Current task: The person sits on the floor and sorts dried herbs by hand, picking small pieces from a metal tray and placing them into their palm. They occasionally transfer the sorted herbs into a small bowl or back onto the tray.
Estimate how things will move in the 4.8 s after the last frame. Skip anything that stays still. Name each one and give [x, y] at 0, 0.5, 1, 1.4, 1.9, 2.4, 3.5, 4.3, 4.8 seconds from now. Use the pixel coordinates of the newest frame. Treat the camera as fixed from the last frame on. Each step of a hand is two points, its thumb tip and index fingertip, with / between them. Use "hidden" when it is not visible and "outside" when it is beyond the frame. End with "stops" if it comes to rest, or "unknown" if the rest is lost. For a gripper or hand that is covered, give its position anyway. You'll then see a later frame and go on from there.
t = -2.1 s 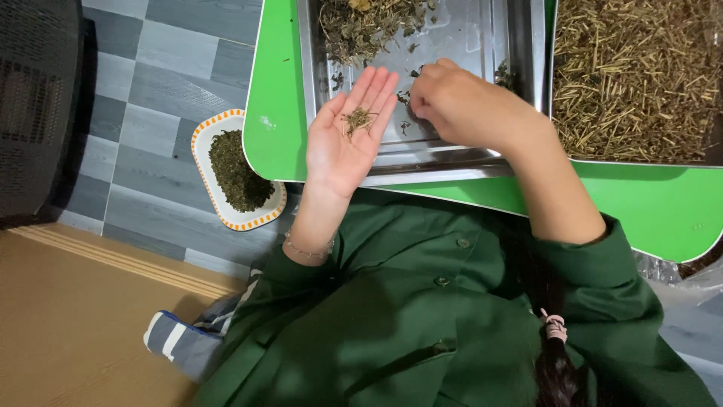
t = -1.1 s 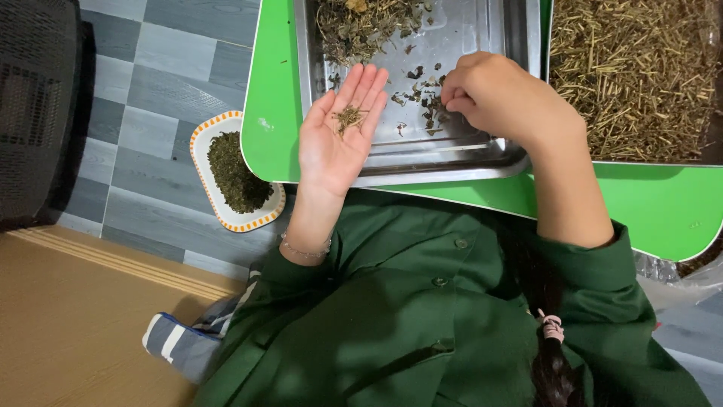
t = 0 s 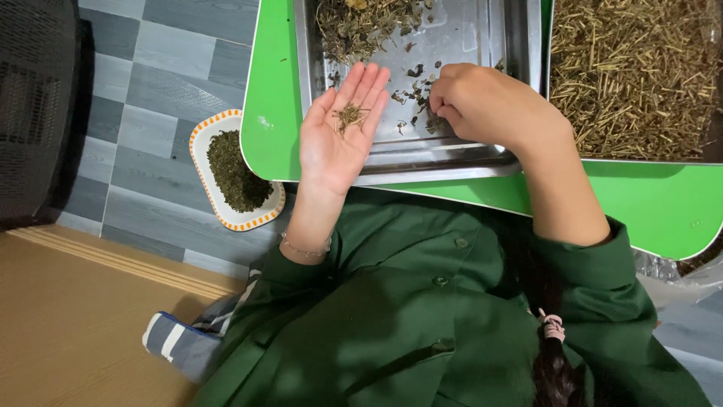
small bunch of dried herb stems: [349, 115] [366, 127] [355, 117] stops
left hand: [333, 90]/[362, 67] [356, 97]/[385, 86] [340, 92]/[365, 69] stops
right hand: [455, 106]/[445, 116] [383, 115]/[374, 118] [441, 108]/[446, 108] [457, 115]/[445, 113] [445, 130]/[447, 126] [452, 109]/[446, 116] [444, 99]/[433, 100] [403, 130]/[412, 123] [414, 122]/[419, 128]

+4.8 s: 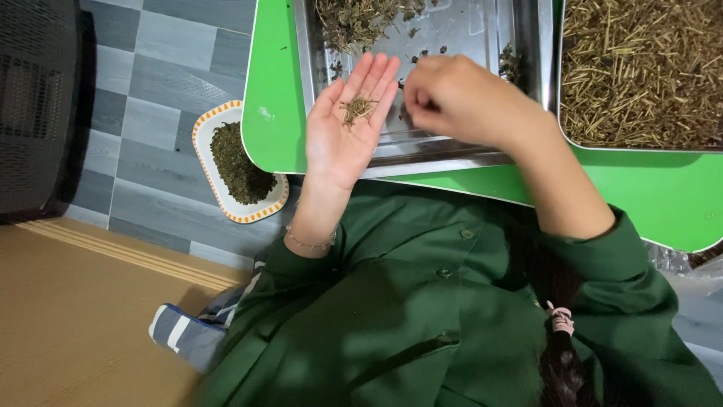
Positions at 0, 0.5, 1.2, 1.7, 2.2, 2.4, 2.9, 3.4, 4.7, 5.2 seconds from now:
left hand: [343, 80]/[371, 58] [352, 83]/[382, 62] [345, 82]/[372, 59] [345, 81]/[372, 59] [358, 85]/[385, 73] [348, 83]/[377, 59] [342, 83]/[369, 58] stops
right hand: [418, 111]/[423, 117] [432, 85]/[441, 80] [465, 75]/[459, 80] [456, 90]/[456, 98] [393, 104]/[392, 103] [430, 55]/[425, 50] [452, 69]/[439, 72] [450, 67]/[444, 65] [456, 82]/[449, 82] [429, 92]/[422, 95]

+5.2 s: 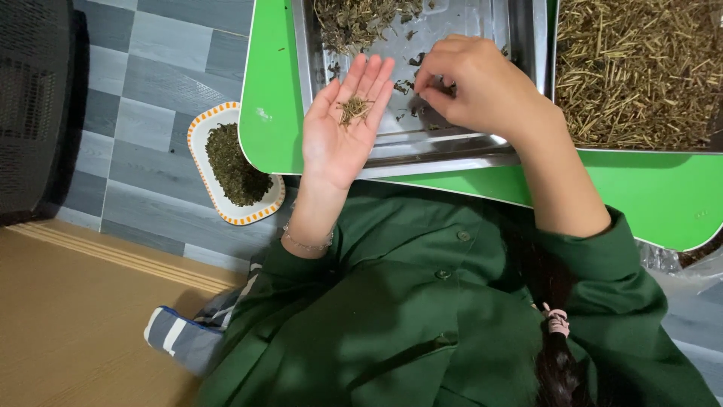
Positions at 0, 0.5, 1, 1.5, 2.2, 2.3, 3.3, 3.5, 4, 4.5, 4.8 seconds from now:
small bunch of dried herb stems: [354, 107] [354, 108] [347, 124] [401, 119] hidden hidden hidden hidden hidden hidden hidden
dark dried leaf bits: [409, 87] [409, 87] [409, 87] [409, 87] [409, 87] [409, 87] [409, 87] [430, 72] [471, 72] stops
left hand: [338, 82]/[363, 59] [337, 82]/[363, 61] [342, 100]/[357, 77] [406, 86]/[424, 64] outside outside [356, 11]/[323, 47] [352, 15]/[329, 46] [342, 18]/[341, 38] [342, 20]/[346, 34] [344, 26]/[347, 39]
right hand: [427, 94]/[421, 96] [410, 117]/[404, 116] [394, 126]/[392, 115] [465, 145]/[456, 135] outside/[706, 175] outside/[711, 175] [337, 175]/[336, 108] [343, 156]/[347, 85] [356, 134]/[377, 58] [377, 176]/[376, 116] [393, 173]/[435, 115]

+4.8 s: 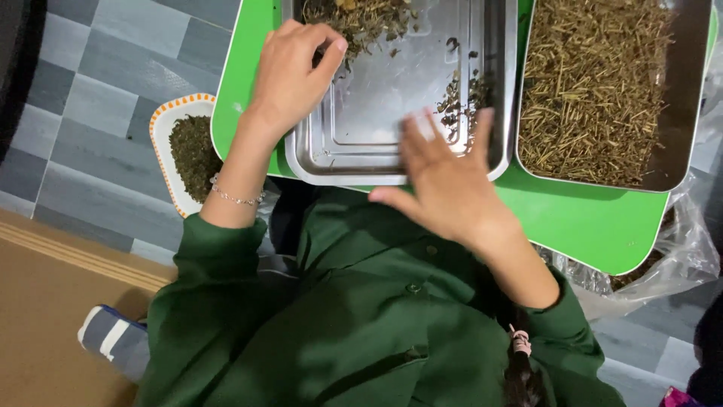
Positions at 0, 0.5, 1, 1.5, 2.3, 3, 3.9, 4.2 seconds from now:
dark dried leaf bits: [456, 102] [470, 100] hidden hidden [482, 86] stops
small clump of mixed dried herbs: hidden hidden hidden hidden [336, 45] [336, 45] [374, 110] [377, 111]
left hand: [339, 40]/[340, 52] [339, 41]/[338, 50] [341, 42]/[340, 51] [331, 24]/[334, 31] [292, 0]/outside [291, 2]/[321, 4] [346, 73]/[353, 77] [355, 76]/[359, 77]
right hand: [375, 184]/[416, 134] [387, 161]/[417, 99] [388, 127]/[440, 56] [403, 95]/[476, 31] [354, 84]/[372, 25] [355, 141]/[344, 80] [405, 99]/[395, 83] [407, 99]/[399, 89]

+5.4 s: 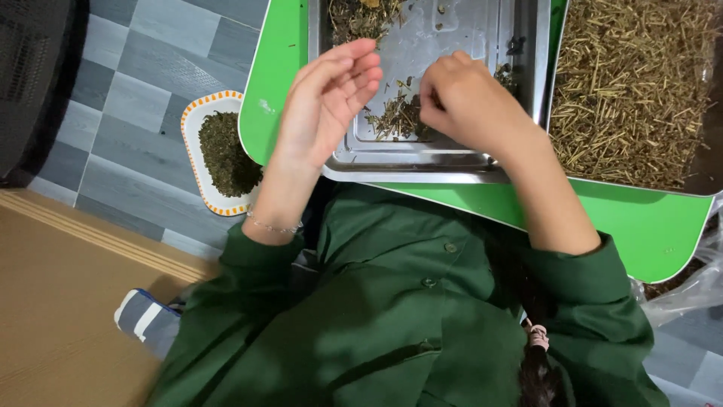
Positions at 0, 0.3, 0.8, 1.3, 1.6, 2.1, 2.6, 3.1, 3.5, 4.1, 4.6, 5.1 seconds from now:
few thin dried herb stems: hidden hidden hidden hidden hidden hidden [362, 109] [353, 108] [348, 106] [341, 104] [361, 112] [350, 104]
left hand: [356, 65]/[373, 46] [354, 71]/[388, 56] [328, 62]/[328, 87] [320, 62]/[334, 51] [320, 61]/[339, 49] [323, 61]/[348, 52] [345, 71]/[377, 58] [337, 62]/[365, 54] [354, 102]/[352, 34] [345, 89]/[343, 37] [354, 74]/[381, 57] [328, 59]/[361, 47]
right hand: [430, 105]/[434, 103] [401, 89]/[402, 81] [419, 83]/[416, 80] [427, 83]/[419, 81] [414, 75]/[411, 69] [422, 89]/[414, 88] [380, 85]/[362, 89] [405, 76]/[401, 73] [412, 80]/[410, 82] [432, 95]/[426, 98] [394, 88]/[387, 84] [410, 95]/[409, 99]

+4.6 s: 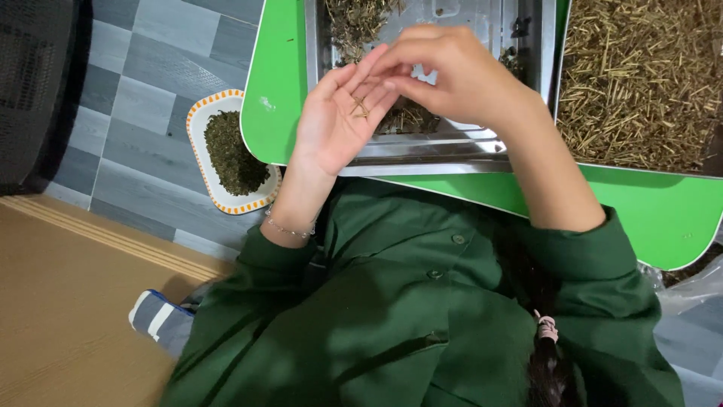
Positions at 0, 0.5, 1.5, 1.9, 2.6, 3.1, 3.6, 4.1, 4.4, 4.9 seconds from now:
few thin dried herb stems: [360, 107] [349, 100] [351, 103] [337, 99] [319, 96] [322, 96] [323, 97] [339, 98] [332, 98] [326, 97]
left hand: [352, 68]/[379, 50] [325, 54]/[358, 41] [333, 62]/[358, 51] [315, 64]/[323, 63] [294, 60]/[300, 57] [297, 61]/[307, 58] [300, 61]/[313, 58] [320, 65]/[347, 50] [310, 64]/[337, 43] [307, 63]/[316, 55]
right hand: [392, 82]/[384, 78] [410, 87]/[410, 92] [399, 59]/[390, 56] [404, 74]/[399, 73] [366, 91]/[376, 87] [385, 90]/[377, 91] [386, 80]/[386, 78] [346, 81]/[344, 77] [382, 63]/[390, 61] [402, 90]/[395, 98]

